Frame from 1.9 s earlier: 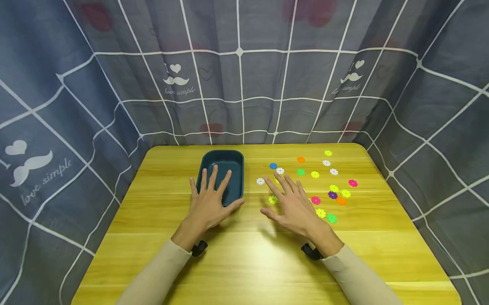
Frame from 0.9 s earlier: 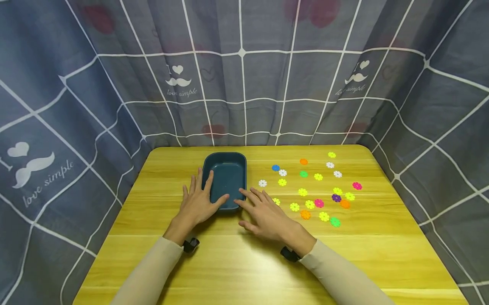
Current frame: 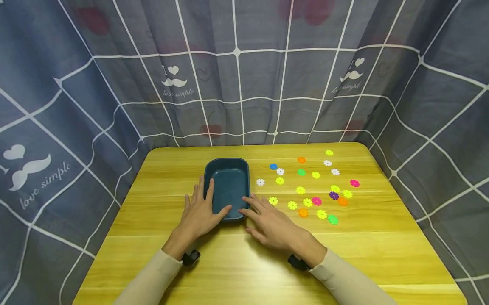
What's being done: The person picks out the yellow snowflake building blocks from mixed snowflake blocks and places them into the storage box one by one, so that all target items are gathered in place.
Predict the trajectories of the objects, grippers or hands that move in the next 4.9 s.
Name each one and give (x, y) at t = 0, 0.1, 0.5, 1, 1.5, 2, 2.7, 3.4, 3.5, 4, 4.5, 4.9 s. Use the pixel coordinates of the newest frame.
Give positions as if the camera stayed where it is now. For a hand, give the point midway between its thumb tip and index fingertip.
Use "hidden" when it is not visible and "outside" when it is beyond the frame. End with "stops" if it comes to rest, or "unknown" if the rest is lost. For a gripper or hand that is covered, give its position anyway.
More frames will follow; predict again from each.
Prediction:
yellow snowflake block: (274, 201) (274, 201) (274, 201) (274, 201) (274, 201) (274, 201) (272, 200) (271, 200) (271, 199) (271, 200) (269, 198) (265, 195)
right hand: (240, 223) (241, 224) (241, 224) (243, 221) (253, 207) (267, 200) (270, 202) (270, 203) (270, 203) (271, 204) (269, 202) (265, 198)

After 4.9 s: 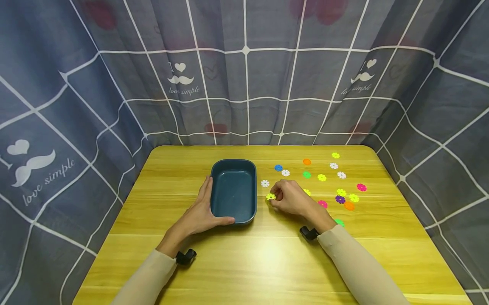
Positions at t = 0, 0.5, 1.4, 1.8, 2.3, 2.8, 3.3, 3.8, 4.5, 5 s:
yellow snowflake block: (270, 197) (264, 188) (249, 177) (242, 175) (233, 172) (226, 171) (224, 171) (224, 170) (225, 179) (225, 179)
right hand: (270, 200) (263, 191) (247, 180) (240, 177) (231, 174) (223, 172) (221, 172) (221, 171) (223, 170) (225, 170)

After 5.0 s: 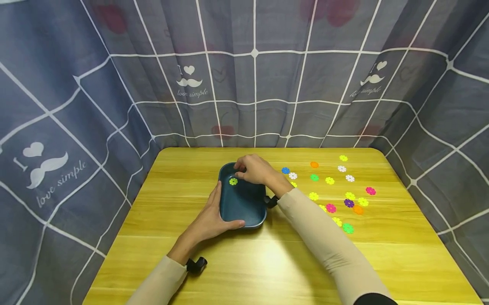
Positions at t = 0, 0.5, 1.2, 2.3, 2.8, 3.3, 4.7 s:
right hand: (232, 172) (233, 173) (251, 175) (282, 183) (290, 188) stops

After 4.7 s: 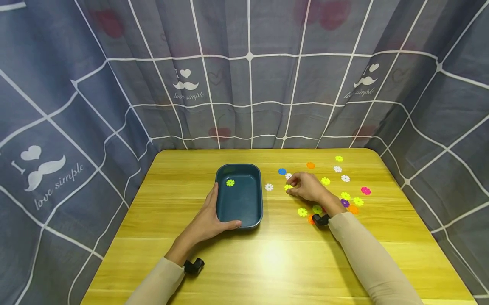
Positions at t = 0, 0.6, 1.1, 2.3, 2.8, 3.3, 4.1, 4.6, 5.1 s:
yellow snowflake block: (288, 187) (287, 188) (287, 188) (283, 185) (281, 185) (278, 184) (274, 182) (269, 180) (266, 178)
right hand: (286, 190) (285, 191) (285, 191) (281, 190) (279, 189) (276, 187) (271, 185) (267, 183) (264, 181)

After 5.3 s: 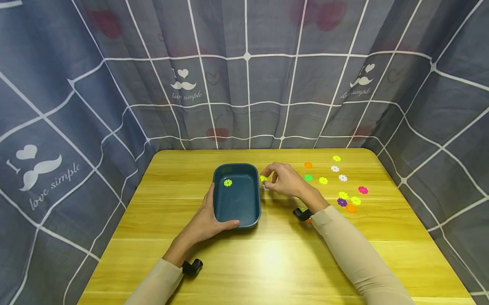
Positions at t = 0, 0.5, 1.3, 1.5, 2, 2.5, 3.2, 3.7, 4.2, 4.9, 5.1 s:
yellow snowflake block: (264, 178) (260, 177) (255, 177) (254, 177) (252, 176) (249, 175) (246, 173) (243, 172) (238, 172) (237, 172) (238, 182)
right hand: (261, 181) (258, 180) (253, 179) (252, 179) (249, 178) (246, 177) (243, 175) (239, 174) (235, 173) stops

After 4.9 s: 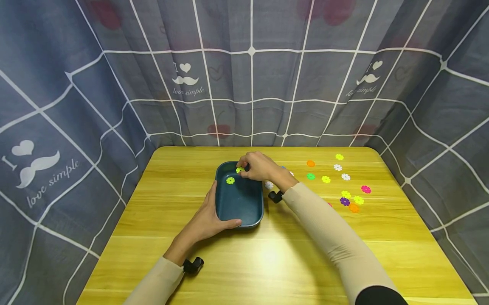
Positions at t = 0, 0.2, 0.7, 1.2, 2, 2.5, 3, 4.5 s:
yellow snowflake block: (239, 170) (241, 181) stops
right hand: (236, 172) (236, 171) (237, 172) (239, 174) (247, 177) (252, 180) (257, 185) (291, 207)

